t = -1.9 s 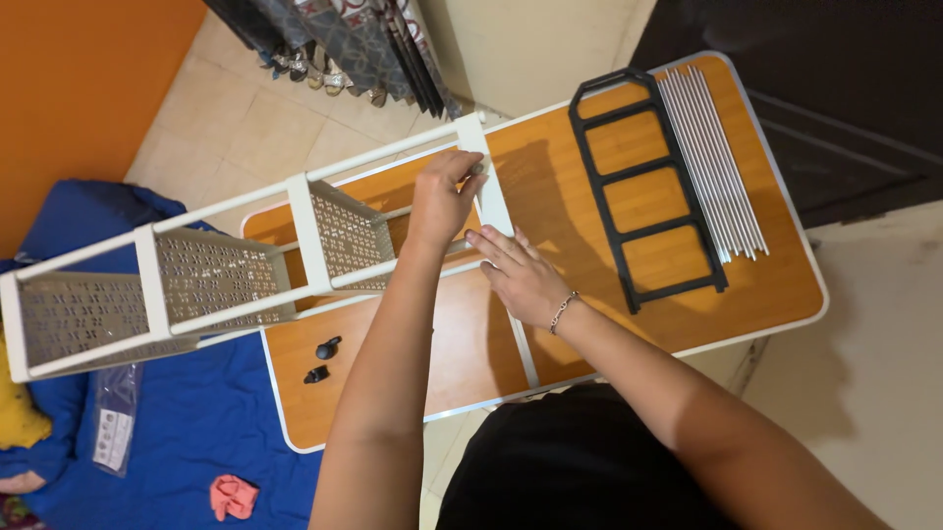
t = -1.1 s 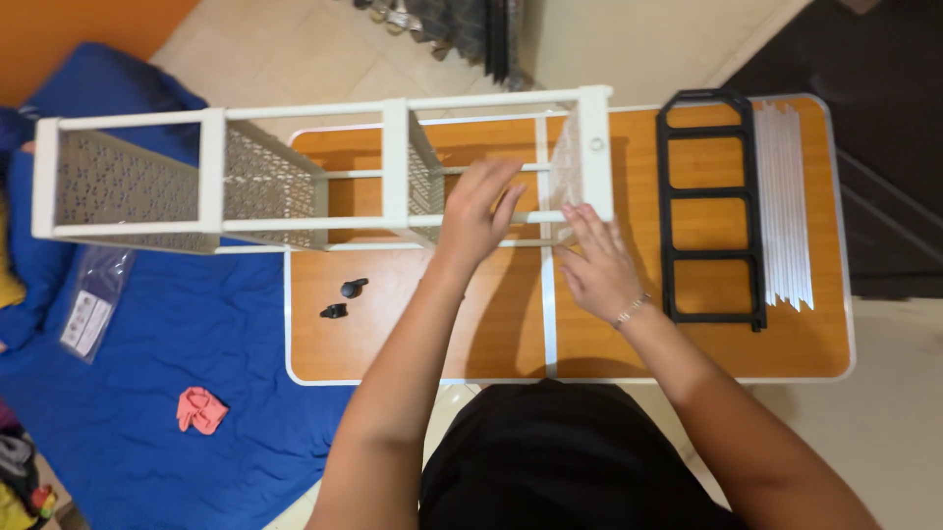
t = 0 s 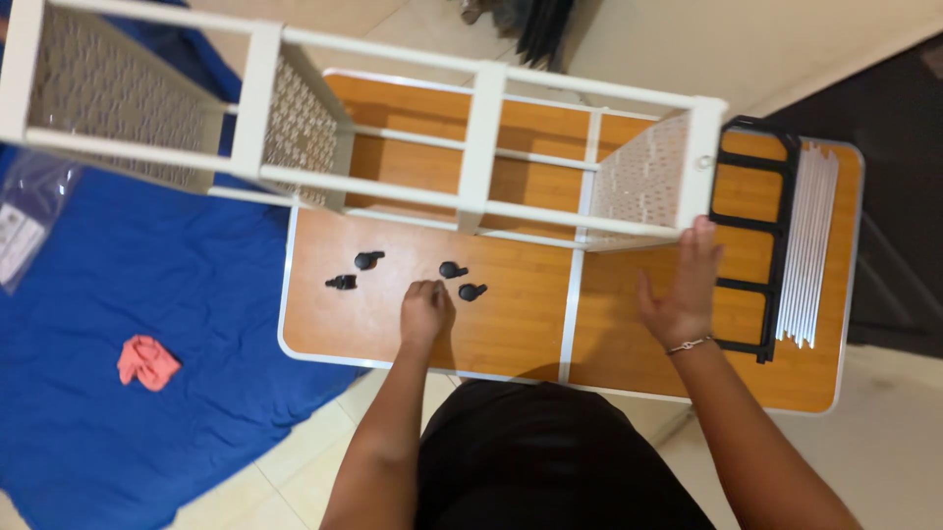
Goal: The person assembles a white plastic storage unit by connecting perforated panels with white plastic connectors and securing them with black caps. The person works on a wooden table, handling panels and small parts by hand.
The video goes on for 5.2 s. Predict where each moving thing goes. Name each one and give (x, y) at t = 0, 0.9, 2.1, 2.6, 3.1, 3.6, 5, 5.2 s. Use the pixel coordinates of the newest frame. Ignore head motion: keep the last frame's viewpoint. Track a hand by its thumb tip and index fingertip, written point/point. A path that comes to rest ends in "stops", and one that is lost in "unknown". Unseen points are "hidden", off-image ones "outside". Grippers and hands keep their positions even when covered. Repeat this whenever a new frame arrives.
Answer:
small white cap: (439, 283) (726, 199) (714, 189) (724, 197) (720, 221) (732, 221) stops
left hand: (440, 289)/(438, 285) (744, 205)/(756, 188) (614, 183)/(620, 155) (611, 182)/(611, 157) (618, 161)/(610, 146) (645, 168)/(612, 152) (626, 170)/(612, 154) (627, 171)/(611, 154)
right hand: (643, 272)/(691, 229) (642, 308)/(672, 262) (704, 229)/(750, 188) (718, 207)/(736, 190) (710, 228)/(727, 222) (717, 230)/(734, 209) (694, 238)/(720, 216) (698, 237)/(723, 216)

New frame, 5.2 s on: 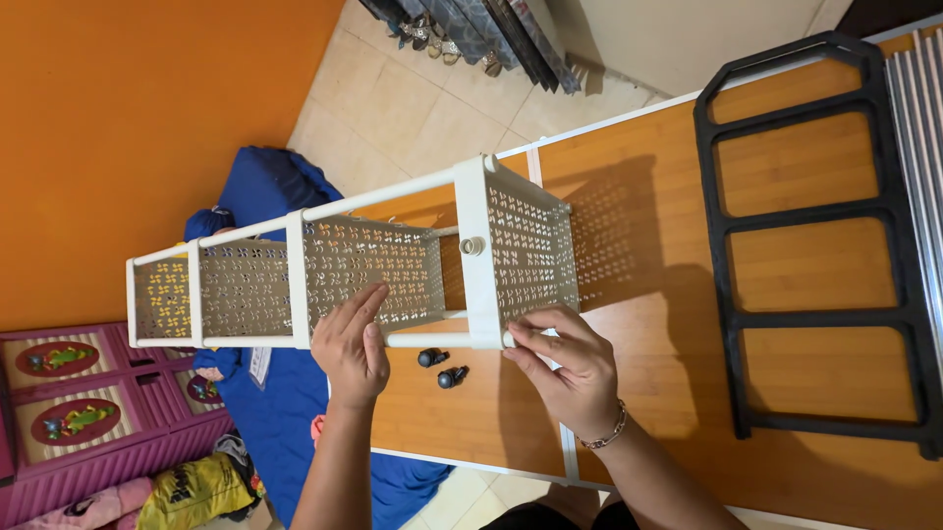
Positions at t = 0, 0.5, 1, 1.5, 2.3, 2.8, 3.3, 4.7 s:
white plastic storage rack: (346, 268) (346, 268) (350, 269) (347, 266) (326, 246) (379, 237) (386, 242) (374, 230)
small white cap: (471, 246) (471, 246) (471, 246) (471, 246) (605, 241) hidden hidden (579, 252)
left hand: (371, 315)/(386, 287) (371, 321)/(390, 297) (375, 318)/(384, 338) (375, 316)/(384, 336) (402, 340)/(377, 312) (412, 347)/(373, 321) (396, 331)/(374, 321) (386, 246)/(365, 244)
right hand: (506, 350)/(510, 325) (513, 351)/(513, 333) (506, 351)/(508, 332) (513, 349)/(515, 307) (603, 247)/(595, 229) (601, 316)/(602, 310) (587, 340)/(592, 343) (555, 243)/(559, 239)

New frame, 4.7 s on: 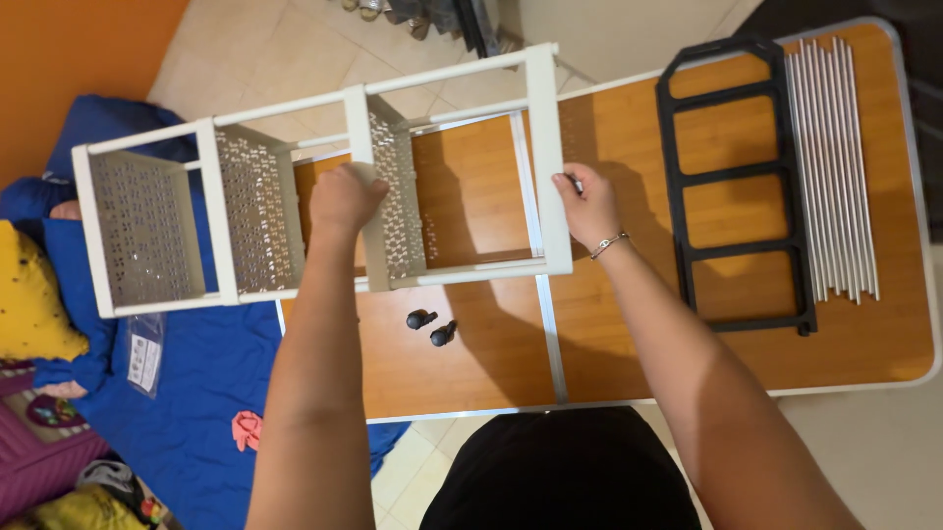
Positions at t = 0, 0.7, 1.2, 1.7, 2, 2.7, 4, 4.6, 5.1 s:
white plastic storage rack: (324, 194) (367, 164) (367, 162) (374, 159) (370, 161) (371, 160) (339, 191) (309, 184) (295, 220)
small white cap: (576, 185) (569, 235) (551, 234) (556, 239) (554, 245) (555, 252) hidden hidden hidden
left hand: (385, 188)/(357, 189) (366, 190)/(339, 188) (362, 185)/(340, 167) (372, 190)/(349, 170) (370, 190)/(344, 170) (375, 183)/(349, 159) (182, 267)/(151, 282) (180, 303)/(173, 304) (161, 382)/(152, 379)
right hand: (556, 178)/(557, 176) (571, 252)/(571, 234) (551, 240)/(556, 221) (554, 248)/(559, 230) (552, 252)/(557, 234) (555, 257)/(558, 241) (550, 260)/(547, 222) (563, 175)/(552, 154) (584, 155)/(574, 145)

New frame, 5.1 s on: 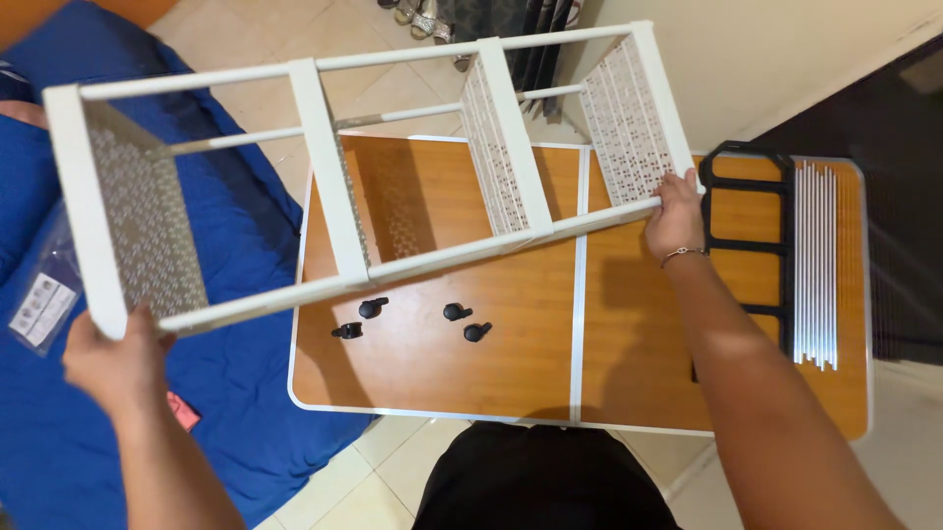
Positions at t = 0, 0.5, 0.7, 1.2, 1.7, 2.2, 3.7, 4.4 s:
white plastic storage rack: (390, 174) (369, 265) (372, 291) (368, 283) (398, 291) (378, 296) (455, 194) (469, 183)
left hand: (142, 310)/(127, 303) outside outside outside outside (271, 527)/outside (226, 247)/(203, 242) (394, 267)/(388, 248)
right hand: (660, 207)/(655, 196) (636, 178)/(629, 163) (607, 155)/(610, 144) (532, 197)/(533, 196) (512, 263)/(512, 236) (492, 264)/(493, 249) (524, 251)/(530, 257) (533, 244)/(543, 250)

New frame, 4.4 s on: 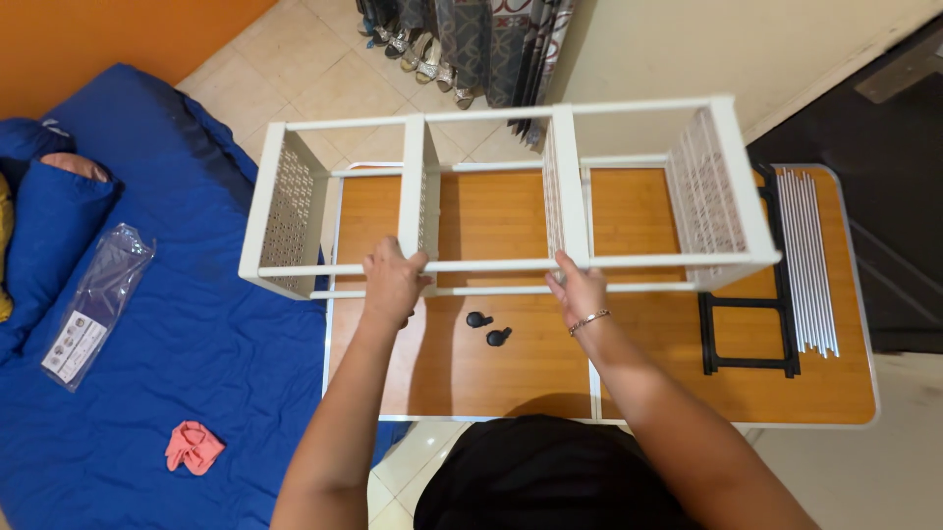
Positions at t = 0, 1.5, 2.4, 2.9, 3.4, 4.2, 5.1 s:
white plastic storage rack: (498, 199) (594, 154) (560, 160) (662, 166) (632, 154) (387, 187) (361, 199)
left hand: (430, 280)/(425, 261) (522, 290)/(504, 286) (511, 301)/(493, 279) (779, 366)/(778, 327) (734, 250)/(731, 263) (271, 256)/(244, 271) (311, 252)/(304, 256)
right hand: (559, 254)/(567, 260) (522, 294)/(541, 255) (579, 340)/(583, 303) (677, 327)/(698, 300) (577, 340)/(600, 296) (633, 334)/(639, 307) (600, 281)/(601, 269)

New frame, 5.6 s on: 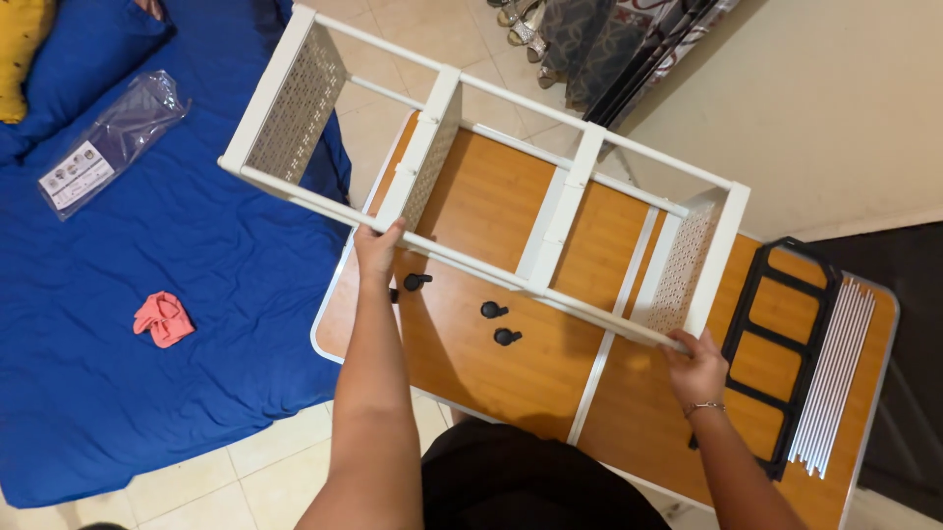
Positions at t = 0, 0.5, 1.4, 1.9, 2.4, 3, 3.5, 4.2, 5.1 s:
white plastic storage rack: (494, 184) (504, 194) (552, 201) stops
black caster wheel: (507, 337) (507, 337) (508, 342) (557, 355) (694, 380) (728, 383) stops
black caster wheel: (494, 309) (494, 309) (494, 309) (494, 309) (494, 309) (494, 309) (506, 323) (606, 378) (633, 388)
left hand: (401, 218)/(393, 214) (407, 272)/(383, 257) (441, 412)/(434, 368) (442, 423)/(438, 377) (541, 408)/(549, 355) (575, 403)/(572, 351) (529, 341)/(536, 318) (622, 381)/(637, 364) (456, 298)/(450, 283)
right hand: (661, 345)/(671, 333) (671, 343)/(679, 319) (528, 357)/(526, 332) (578, 373)/(581, 362) (697, 396)/(709, 390) (696, 398)/(725, 391) (640, 414)/(658, 401) (646, 427)/(677, 411) (634, 434)/(665, 418)

